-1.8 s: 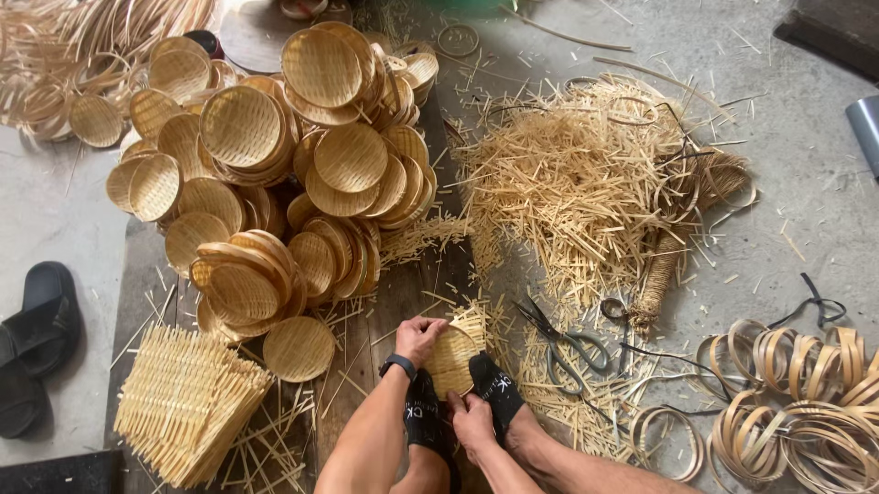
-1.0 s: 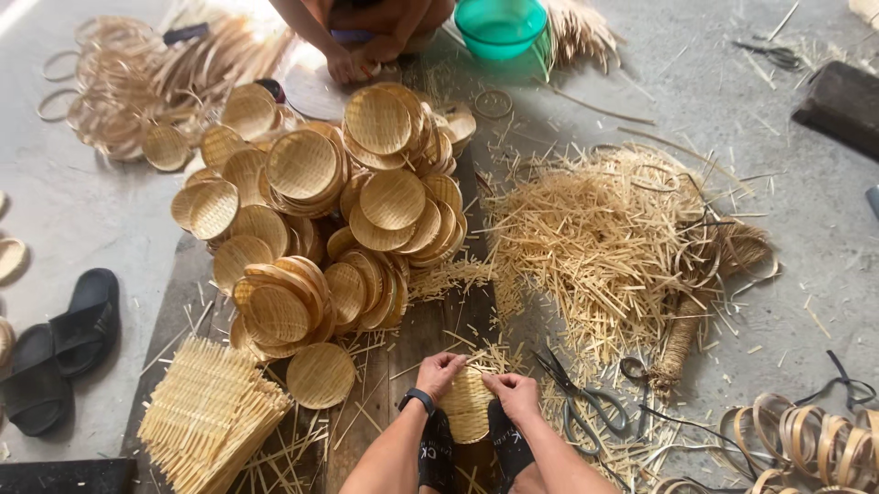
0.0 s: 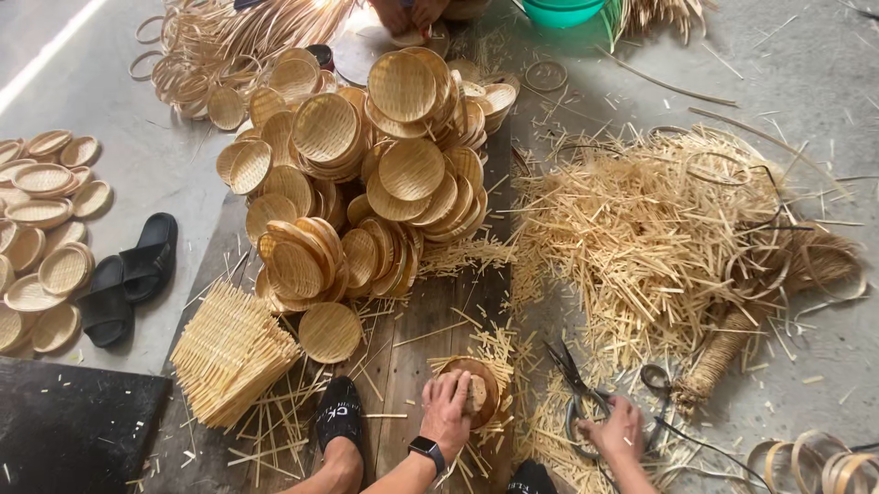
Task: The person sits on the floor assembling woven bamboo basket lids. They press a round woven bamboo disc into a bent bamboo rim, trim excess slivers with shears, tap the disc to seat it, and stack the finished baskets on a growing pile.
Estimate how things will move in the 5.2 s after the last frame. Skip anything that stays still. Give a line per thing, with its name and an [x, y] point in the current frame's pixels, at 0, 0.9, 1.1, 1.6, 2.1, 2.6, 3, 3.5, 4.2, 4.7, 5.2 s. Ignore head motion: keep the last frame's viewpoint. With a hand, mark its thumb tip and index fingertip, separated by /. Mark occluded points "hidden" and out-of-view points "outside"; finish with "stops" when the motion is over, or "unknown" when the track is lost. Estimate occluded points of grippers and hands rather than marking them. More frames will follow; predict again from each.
metal shears with grey-green handles: [584, 395] [547, 419] [556, 409] [542, 393] [545, 387] [548, 397] [550, 395] [544, 392] [544, 393] [541, 391] [531, 393]
round wooden mold with knob: [470, 392] [486, 389] [489, 388] [488, 382] [488, 392] [482, 388] [483, 386] [475, 379] [483, 384] [484, 387] [483, 396]
round woven bamboo basket with rim: [471, 388] [487, 385] [489, 384] [488, 376] [488, 389] [481, 385] [482, 385] [477, 377] [483, 381] [484, 385] [482, 393]
left hand: [469, 411]/[469, 368] [491, 409]/[492, 381] [489, 412]/[492, 383] [503, 406]/[496, 384] [495, 410]/[493, 371] [487, 417]/[480, 371] [476, 400]/[470, 359] [487, 410]/[488, 369] [486, 411]/[489, 359] [478, 410]/[491, 362] [462, 415]/[499, 389]
right hand: [580, 422]/[616, 402] [546, 436]/[574, 430] [570, 423]/[581, 419] [551, 409]/[573, 391] [567, 405]/[575, 398] [571, 416]/[578, 407] [563, 411]/[569, 403] [557, 415]/[570, 401] [562, 409]/[571, 400] [560, 409]/[574, 398] [560, 416]/[565, 408]

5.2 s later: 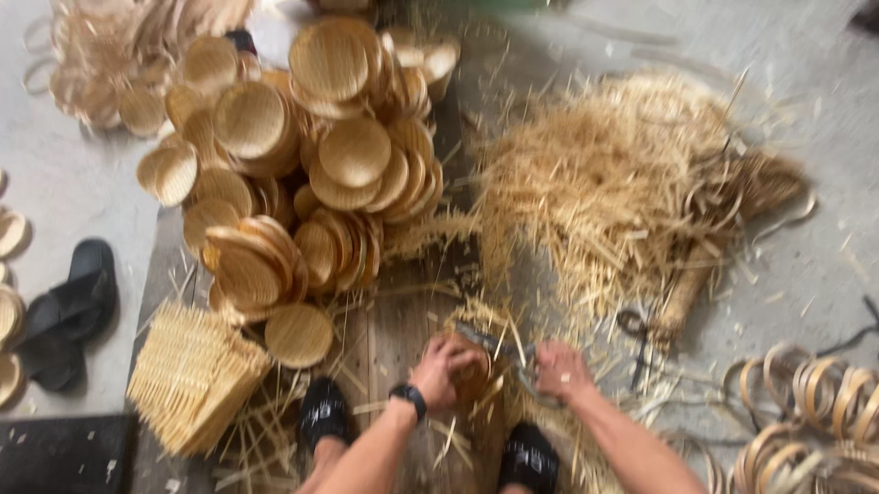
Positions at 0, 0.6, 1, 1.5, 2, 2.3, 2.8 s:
metal shears with grey-green handles: [511, 357] [568, 342] stops
round wooden mold with knob: [464, 368] [468, 385] [474, 399] [464, 393] [484, 383] [483, 374] [514, 372]
round woven bamboo basket with rim: [463, 365] [472, 371] [475, 397] [466, 394] [472, 366] [481, 357] [381, 154]
left hand: [446, 391]/[479, 358] [455, 354]/[457, 345] [460, 363]/[459, 357] [442, 414]/[449, 411] [461, 375]/[456, 375] [464, 350]/[470, 350] [323, 209]/[353, 206]
right hand: [542, 372]/[546, 364] [507, 374]/[510, 356] [497, 374]/[501, 373] [491, 397]/[496, 402] [483, 392]/[489, 387] [479, 384]/[487, 383] [537, 372]/[519, 364]

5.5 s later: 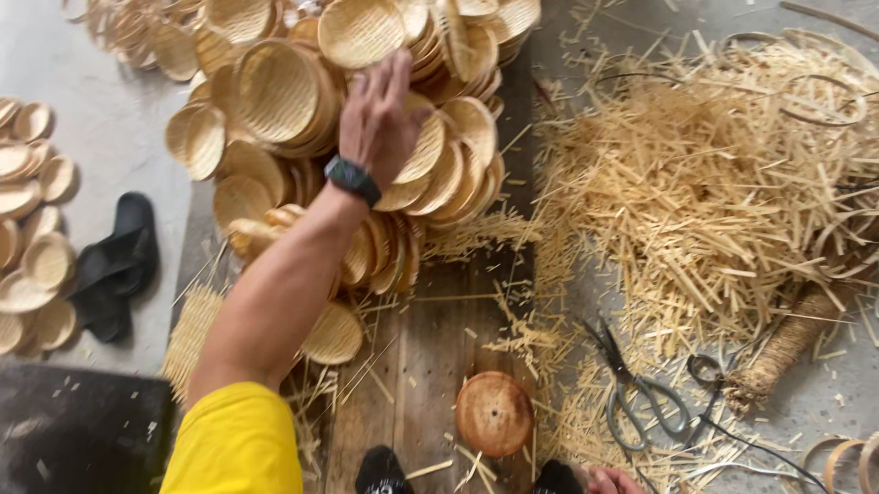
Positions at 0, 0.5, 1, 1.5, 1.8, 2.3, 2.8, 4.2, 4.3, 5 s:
woven bamboo mat: hidden [224, 324] [221, 326] [330, 320] [497, 409] [492, 424] [502, 440] stops
left hand: [421, 107]/[407, 60] [250, 394]/[211, 353] [252, 349]/[233, 349] [316, 368]/[325, 351] [480, 449]/[479, 423] [454, 402]/[447, 392] [392, 395]/[371, 369] [436, 406]/[448, 479] [440, 392]/[450, 456] [458, 386]/[438, 406]

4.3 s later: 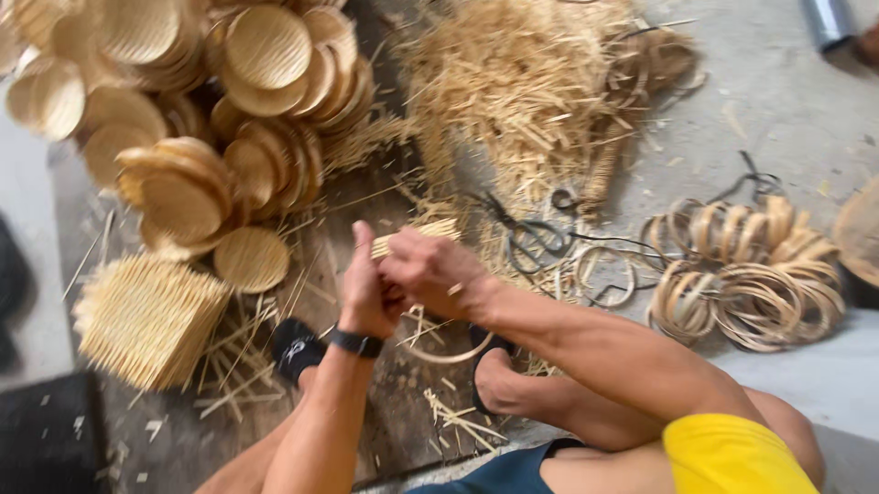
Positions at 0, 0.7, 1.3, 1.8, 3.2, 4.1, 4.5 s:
woven bamboo mat: [419, 244] [419, 244] [420, 269] [420, 266] [429, 274] [416, 262] [415, 254]
bent bamboo rim ring: [446, 322] [392, 267] [414, 265] [415, 264] [422, 266] hidden hidden
left hand: [359, 225]/[381, 269] [375, 229]/[363, 248] [386, 276]/[381, 271] [389, 272]/[380, 270] [426, 239]/[425, 240] [433, 297]/[428, 284] [435, 273]/[419, 237]
right hand: [397, 275]/[398, 270] [421, 223]/[438, 241] [449, 255]/[449, 252] [449, 256]/[450, 252] [448, 283]/[451, 292] [529, 255]/[538, 242] [528, 267]/[529, 255]

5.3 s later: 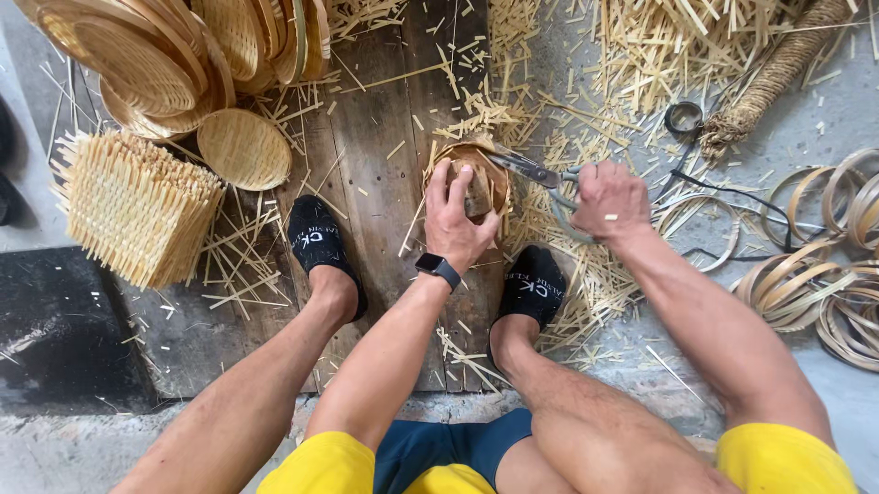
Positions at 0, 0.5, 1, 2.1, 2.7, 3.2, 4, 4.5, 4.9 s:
metal shears with grey-green handles: [549, 180] [553, 169] [544, 167] [536, 171] [537, 170] [524, 168] [523, 174] stops
woven bamboo mat: [470, 180] [462, 181] [453, 184] [458, 188] [457, 182] [461, 187] [462, 188] [461, 194] [464, 199]
left hand: [490, 212]/[467, 169] [474, 209]/[454, 160] [450, 214]/[460, 167] [463, 227]/[465, 172] [480, 216]/[449, 158] [463, 212]/[445, 166] [478, 218]/[480, 174] [460, 228]/[484, 198] [466, 241]/[485, 223]
right hand: [581, 192]/[593, 188] [570, 187]/[595, 173] [570, 181]/[589, 182] [569, 180]/[578, 172] [558, 184]/[581, 170] [557, 190]/[580, 176] [553, 190]/[581, 176] [558, 190]/[573, 182] [548, 196]/[574, 180]

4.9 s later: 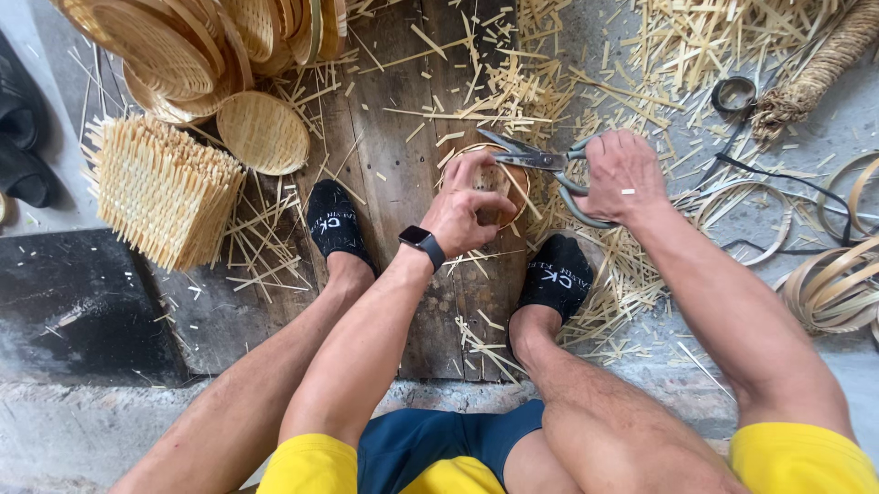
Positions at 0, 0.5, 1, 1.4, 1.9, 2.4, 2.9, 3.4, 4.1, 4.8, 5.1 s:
metal shears with grey-green handles: [554, 162] [632, 121] [631, 111] stops
round wooden mold with knob: [488, 185] [477, 189] [486, 207] [475, 196] [518, 190] [575, 176] [516, 171] [506, 162] [491, 153] hidden hidden
woven bamboo mat: [488, 184] [476, 189] [489, 213] [478, 198] [500, 174] outside outside outside hidden hidden hidden
woven bamboo mat: hidden hidden hidden hidden [137, 171] [137, 171] [137, 171] [137, 171] [119, 153] [477, 182] [472, 187]
left hand: [489, 228]/[510, 210] [454, 156]/[448, 143] [468, 169]/[467, 167] [446, 209]/[455, 206] [496, 170]/[494, 163] outside [481, 152]/[482, 148] [494, 187]/[494, 160] [168, 180]/[166, 178] [460, 232]/[447, 204] [438, 192]/[429, 182]
right hand: [579, 181]/[608, 164] [605, 176]/[634, 142] [523, 195]/[524, 198] [509, 203]/[513, 212] [501, 199]/[515, 187] [603, 167]/[577, 163] [553, 158]/[519, 152] [506, 162]/[517, 146] [537, 157]/[533, 165] [524, 167]/[528, 168] [521, 171]/[525, 171]

